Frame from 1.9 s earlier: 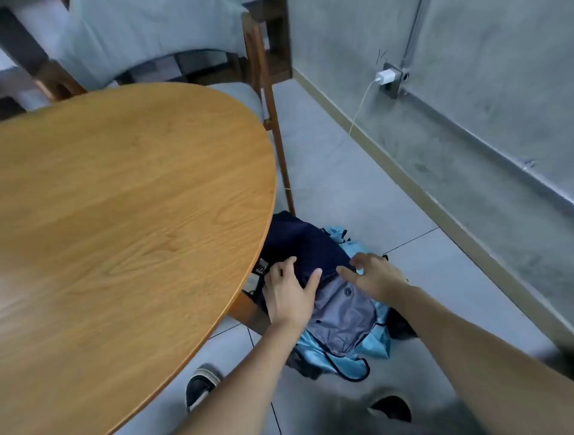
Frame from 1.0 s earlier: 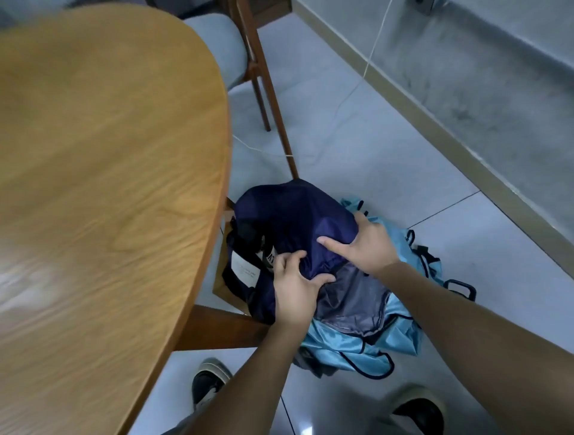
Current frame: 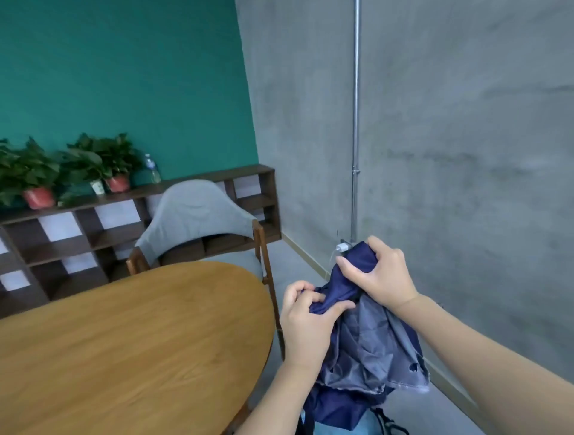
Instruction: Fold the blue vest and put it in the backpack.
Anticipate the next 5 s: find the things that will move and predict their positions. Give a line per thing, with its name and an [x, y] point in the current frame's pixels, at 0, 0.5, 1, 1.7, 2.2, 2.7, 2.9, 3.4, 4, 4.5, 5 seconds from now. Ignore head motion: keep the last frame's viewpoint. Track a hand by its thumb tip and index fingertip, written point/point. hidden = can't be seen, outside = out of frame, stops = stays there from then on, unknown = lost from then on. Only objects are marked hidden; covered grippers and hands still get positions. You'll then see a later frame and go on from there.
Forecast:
navy blue backpack: [363, 341] [210, 219] outside outside outside outside outside outside outside outside outside
left hand: [352, 306]/[329, 305] [193, 137]/[146, 138] outside [8, 395]/[4, 366] outside outside outside outside outside outside outside
right hand: [338, 260]/[369, 263] [148, 35]/[227, 47] outside [55, 333]/[113, 355] outside outside outside outside outside/[32, 293] outside/[22, 345] outside

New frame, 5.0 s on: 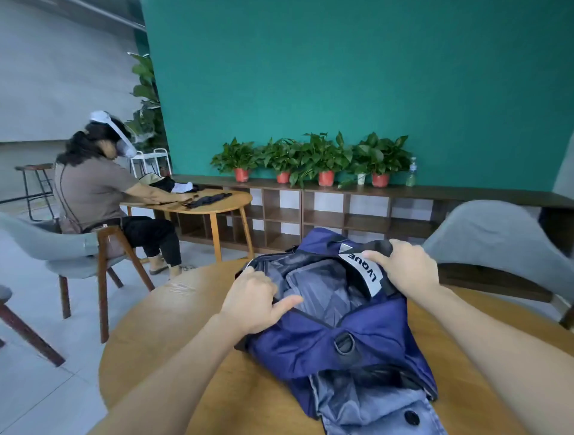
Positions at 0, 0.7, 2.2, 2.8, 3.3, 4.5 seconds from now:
navy blue backpack: [332, 327] [263, 355] [251, 336] [245, 360] [230, 349] [223, 351]
left hand: [299, 294]/[262, 307] [238, 303]/[212, 303] [222, 291]/[188, 260] [237, 305]/[216, 252] [195, 295]/[173, 252] [205, 310]/[207, 272]
right hand: [362, 250]/[389, 259] [331, 287]/[363, 271] [291, 250]/[312, 270] [243, 337]/[256, 321] [233, 316]/[264, 273] [238, 312]/[265, 272]

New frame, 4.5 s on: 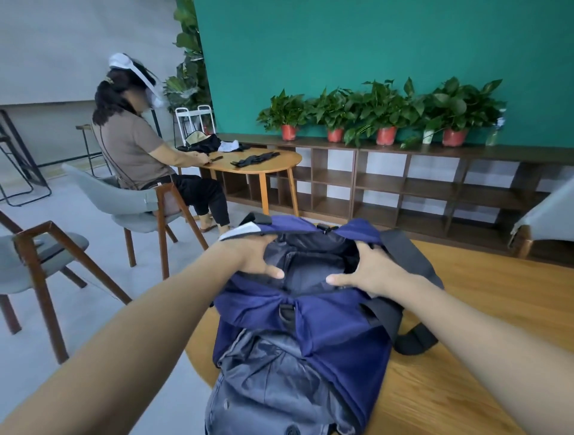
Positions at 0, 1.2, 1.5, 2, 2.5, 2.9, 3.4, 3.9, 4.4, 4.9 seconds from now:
left hand: [284, 275]/[279, 233] outside/[566, 403] outside outside outside outside outside unknown
right hand: [324, 281]/[348, 238] outside outside outside outside outside outside unknown

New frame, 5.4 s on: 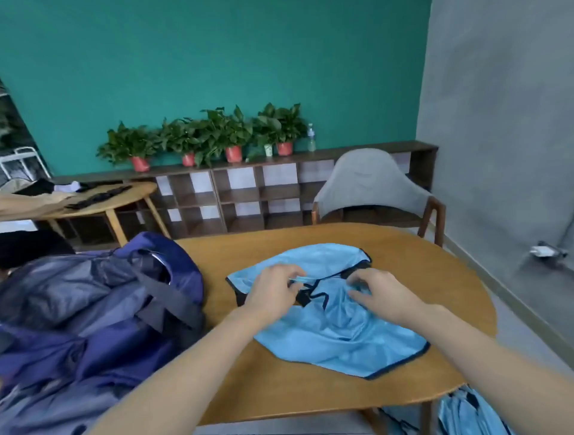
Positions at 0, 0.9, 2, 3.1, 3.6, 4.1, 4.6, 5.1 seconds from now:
light blue vest with black trim: [330, 309] [327, 286] [311, 285] [327, 309] [332, 310] [331, 308] [320, 315] [320, 311]
left hand: [299, 284]/[304, 276] [326, 337]/[321, 325] [219, 291]/[229, 282] [303, 325]/[306, 313] [291, 305]/[295, 298] [320, 313]/[309, 287] [297, 299]/[298, 296] [294, 309]/[307, 312]
right hand: [351, 292]/[350, 285] [330, 342]/[331, 343] [387, 298]/[381, 290] [319, 270]/[321, 272] [313, 247]/[315, 249] [317, 283]/[320, 290] [331, 311]/[334, 296] [345, 315]/[340, 313]

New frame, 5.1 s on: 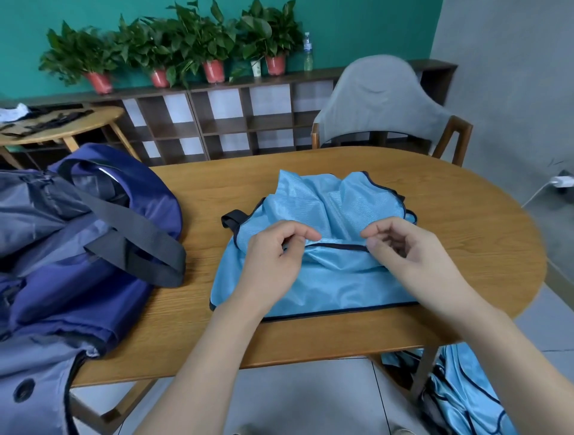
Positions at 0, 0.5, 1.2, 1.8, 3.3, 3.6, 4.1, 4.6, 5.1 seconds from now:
light blue vest with black trim: [323, 244] [327, 245] [327, 240] [332, 246] [325, 253] [326, 251] stops
left hand: [300, 237]/[318, 240] [308, 248]/[315, 239] [340, 265]/[336, 245] [285, 245]/[293, 232] [241, 317]/[254, 316] [242, 308]/[250, 298] [239, 302]/[241, 307] [239, 306]/[242, 306] [231, 313]/[243, 316]
right hand: [369, 242]/[362, 239] [361, 249]/[350, 250] [342, 255]/[340, 250] [400, 248]/[392, 236] [435, 300]/[420, 301] [433, 296]/[416, 292] [435, 295]/[416, 292] [434, 294]/[415, 291] [452, 297]/[426, 298]

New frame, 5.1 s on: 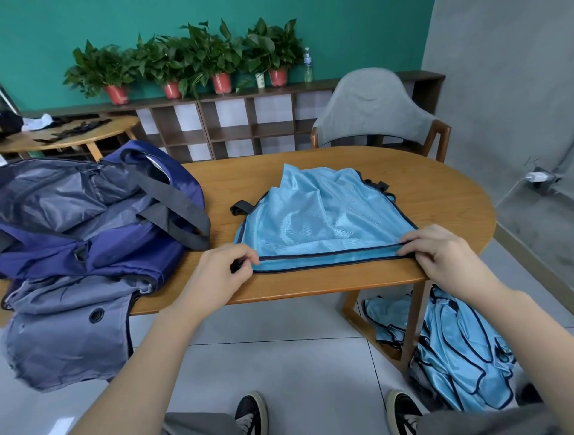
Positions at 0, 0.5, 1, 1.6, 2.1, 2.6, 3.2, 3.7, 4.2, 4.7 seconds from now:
light blue vest with black trim: [323, 220] [326, 227] [333, 231] [389, 66] [476, 36] [439, 79] [371, 172] [330, 172] [319, 81] outside
left hand: [248, 264]/[257, 265] [270, 302]/[261, 274] [230, 257]/[243, 254] unknown
right hand: [419, 252]/[398, 253] [397, 289]/[397, 269] [437, 256]/[436, 251] unknown

